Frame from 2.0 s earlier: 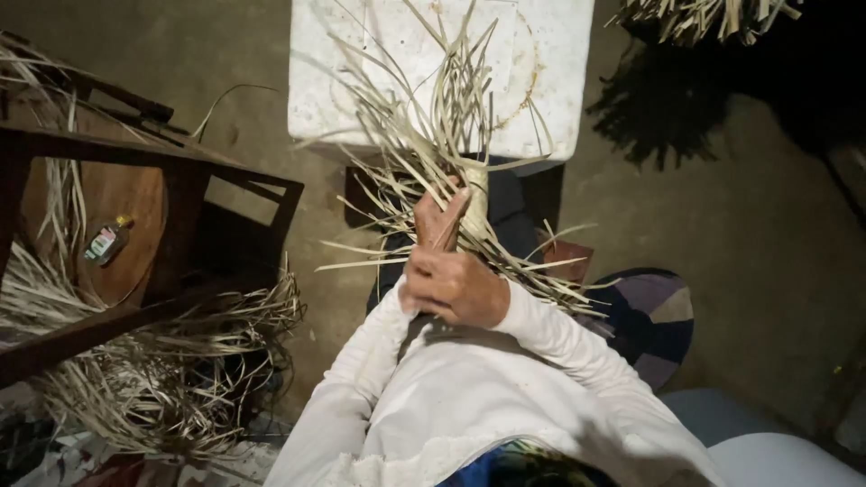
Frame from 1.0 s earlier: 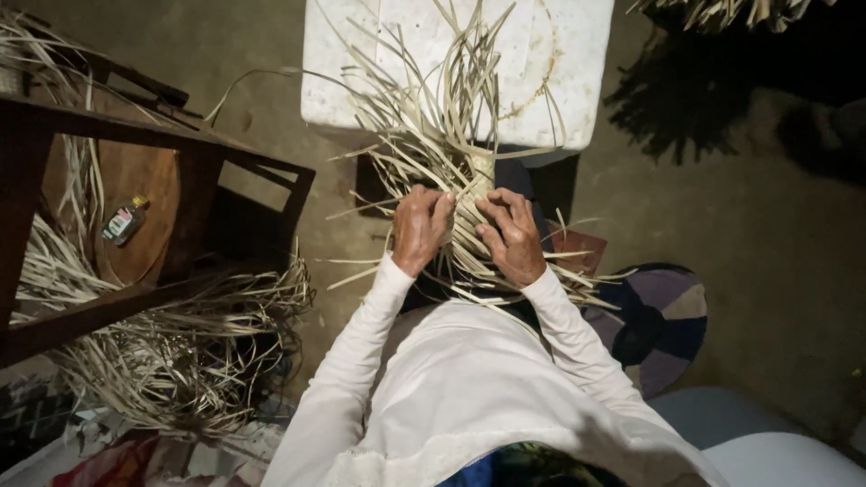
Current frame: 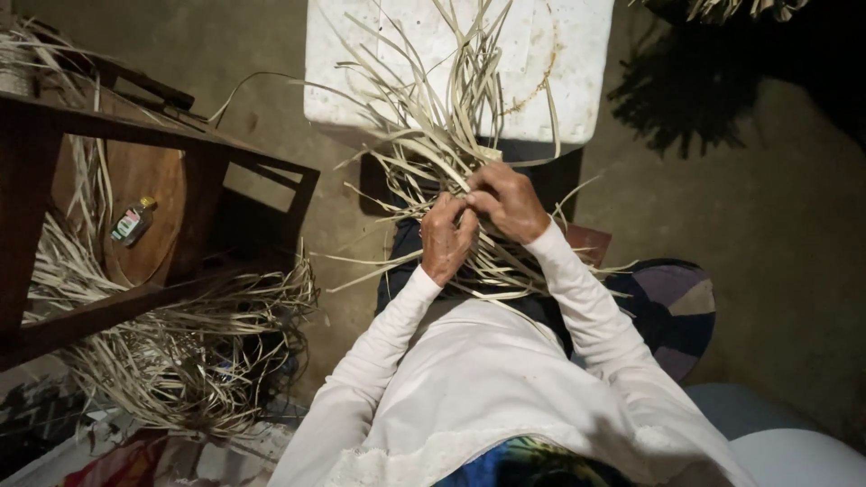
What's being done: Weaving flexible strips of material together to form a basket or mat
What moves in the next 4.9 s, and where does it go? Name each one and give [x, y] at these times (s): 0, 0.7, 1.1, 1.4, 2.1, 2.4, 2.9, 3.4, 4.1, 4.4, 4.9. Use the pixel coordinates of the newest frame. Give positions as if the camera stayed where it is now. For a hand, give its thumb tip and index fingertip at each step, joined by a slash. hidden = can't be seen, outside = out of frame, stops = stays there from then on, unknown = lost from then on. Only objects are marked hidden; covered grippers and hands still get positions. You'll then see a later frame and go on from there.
partly woven straw basket: [468, 200] [471, 205] [475, 203] [478, 204] [479, 204] [478, 203] [481, 196] [484, 196] [484, 201] stops
left hand: [467, 209]/[468, 213] [471, 207]/[469, 209] [475, 204]/[473, 202] [473, 203]/[475, 205] [480, 207]/[482, 210] [480, 209]/[478, 212] [485, 197]/[479, 207] [484, 201]/[480, 210] [480, 205]/[478, 217] [494, 210]/[489, 222] [483, 208]/[476, 211]
right hand: [467, 196]/[471, 189] [478, 233]/[484, 230] [491, 221]/[505, 220] [492, 220]/[504, 202] [488, 206]/[501, 223] [479, 203]/[491, 205] [474, 196]/[490, 184] [497, 205]/[510, 193] [500, 229]/[511, 227] [501, 195]/[504, 198] [493, 207]/[503, 188]

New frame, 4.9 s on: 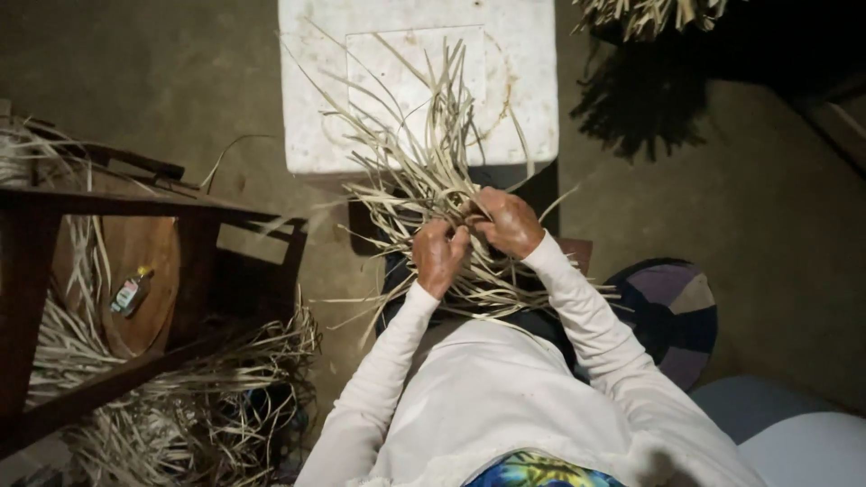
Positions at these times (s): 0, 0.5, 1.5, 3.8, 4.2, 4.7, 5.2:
partly woven straw basket: [460, 227] [458, 225] [461, 228] [461, 226] [456, 229] [450, 232] [445, 236]
left hand: [460, 231]/[455, 235] [463, 223]/[463, 225] [463, 229]/[461, 238] [465, 229]/[457, 241] [468, 229]/[461, 238] [450, 223]/[449, 224] [322, 161]/[327, 184]
right hand: [468, 228]/[475, 210] [477, 231]/[486, 223] [478, 236]/[481, 239] [583, 167]/[654, 155] [472, 255]/[484, 221] [482, 275]/[483, 241] [476, 280]/[480, 258]

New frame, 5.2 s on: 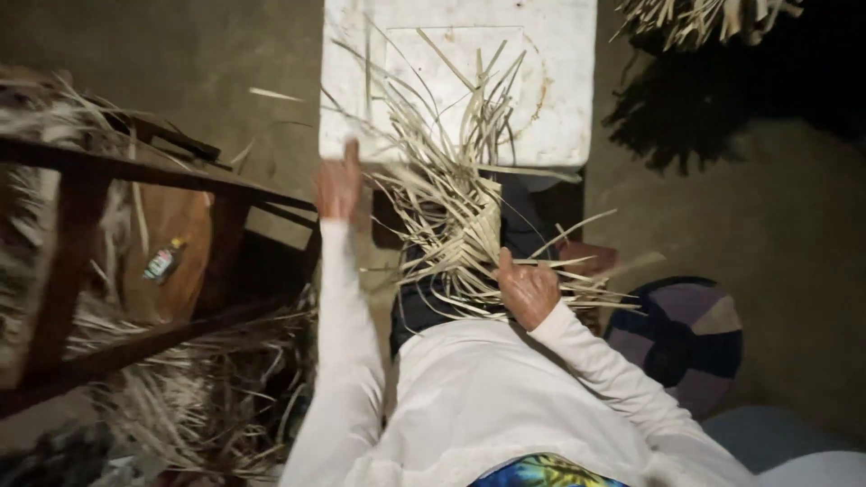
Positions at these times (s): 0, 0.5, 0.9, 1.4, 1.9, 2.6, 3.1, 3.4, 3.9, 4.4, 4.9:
partly woven straw basket: [471, 230] [469, 221] [470, 212] [472, 222] [473, 226] [486, 206] [492, 211] [495, 203] [491, 209] [485, 208] [479, 211]
left hand: [358, 147]/[361, 171] [455, 242]/[429, 216] [467, 247]/[438, 211] [310, 235]/[301, 216] [476, 202]/[466, 224] [490, 195]/[488, 203] [497, 205]/[493, 209] [505, 205]/[499, 219] [497, 208]/[492, 213] [500, 213]/[488, 223] [476, 216]/[465, 224]
right hand: [498, 275]/[505, 254] [495, 243]/[506, 232] [503, 209]/[513, 216] [500, 260]/[507, 253] [484, 271]/[490, 256] [634, 281]/[651, 285] [491, 196]/[493, 187] [506, 195]/[510, 198] [421, 285]/[431, 280] [397, 357]/[400, 353] [472, 260]/[463, 250]

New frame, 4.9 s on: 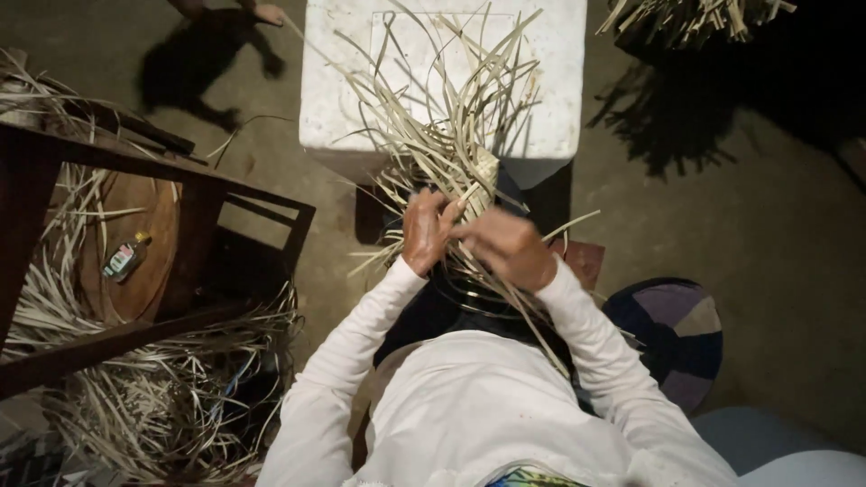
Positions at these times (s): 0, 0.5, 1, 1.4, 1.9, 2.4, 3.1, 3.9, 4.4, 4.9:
partly woven straw basket: [468, 196] [471, 200] [476, 197] [479, 200] [482, 204] [481, 207] [477, 199] [484, 205] stops
left hand: [464, 202]/[453, 212] [461, 204]/[453, 214] [470, 208]/[471, 212] [471, 206]/[471, 212] [476, 210]/[474, 216] [473, 220]/[474, 219] [469, 211]/[470, 212] [476, 208]/[475, 216] [483, 212]/[480, 215] [479, 204]/[477, 210]
right hand: [460, 248]/[452, 237] [474, 203]/[470, 192] [471, 195]/[476, 193] [485, 223]/[490, 222] [489, 235]/[502, 226] [474, 212]/[491, 215] [477, 226]/[489, 205] [490, 236]/[508, 222] [482, 199]/[492, 200] [475, 215]/[493, 193]

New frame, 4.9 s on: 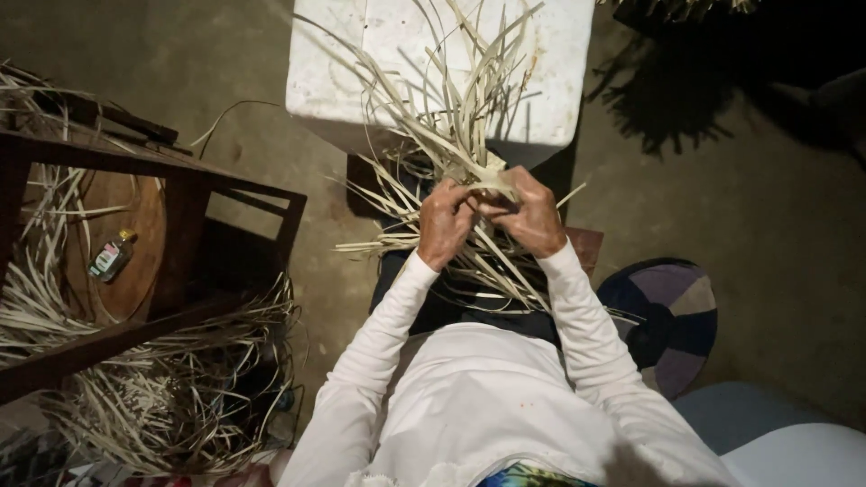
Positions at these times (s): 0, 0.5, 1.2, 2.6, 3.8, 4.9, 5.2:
partly woven straw basket: [480, 198] [485, 200] [480, 199] [479, 199] [475, 201] [460, 208] [460, 205]
left hand: [475, 197]/[473, 202] [472, 197]/[466, 211] [478, 204]/[472, 209] [473, 194]/[474, 199] [483, 195]/[480, 192] [420, 202]/[411, 209] [448, 201]/[445, 219]
right hand: [471, 208]/[489, 185] [496, 217]/[509, 210] [477, 192]/[491, 191] [478, 217]/[488, 195] [466, 278]/[465, 235] [474, 263]/[484, 269] [482, 269]/[494, 271]

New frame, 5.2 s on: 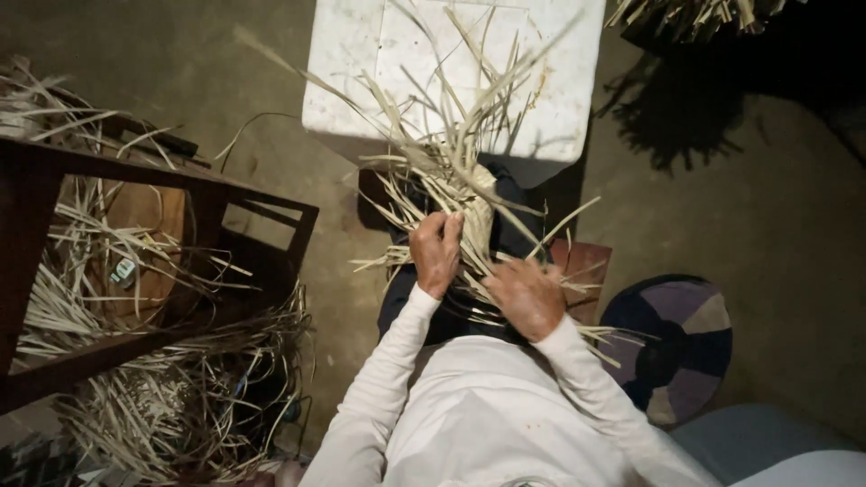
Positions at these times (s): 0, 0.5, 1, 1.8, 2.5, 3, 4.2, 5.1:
partly woven straw basket: [468, 219] [471, 222] [466, 219] [472, 223] [458, 215] [462, 207] [476, 207] [394, 144]
left hand: [456, 215]/[453, 232] [465, 218]/[463, 234] [473, 224]/[469, 241] [474, 229]/[465, 234] [459, 230]/[459, 231] [465, 226]/[460, 234] [469, 224]/[475, 221] [351, 105]/[356, 123]
right hand: [489, 281]/[501, 284] [562, 242]/[563, 233] [475, 215]/[480, 211] [394, 342]/[394, 336] [458, 221]/[457, 210] [462, 216]/[462, 210] [472, 250]/[486, 241] [466, 157]/[463, 156]

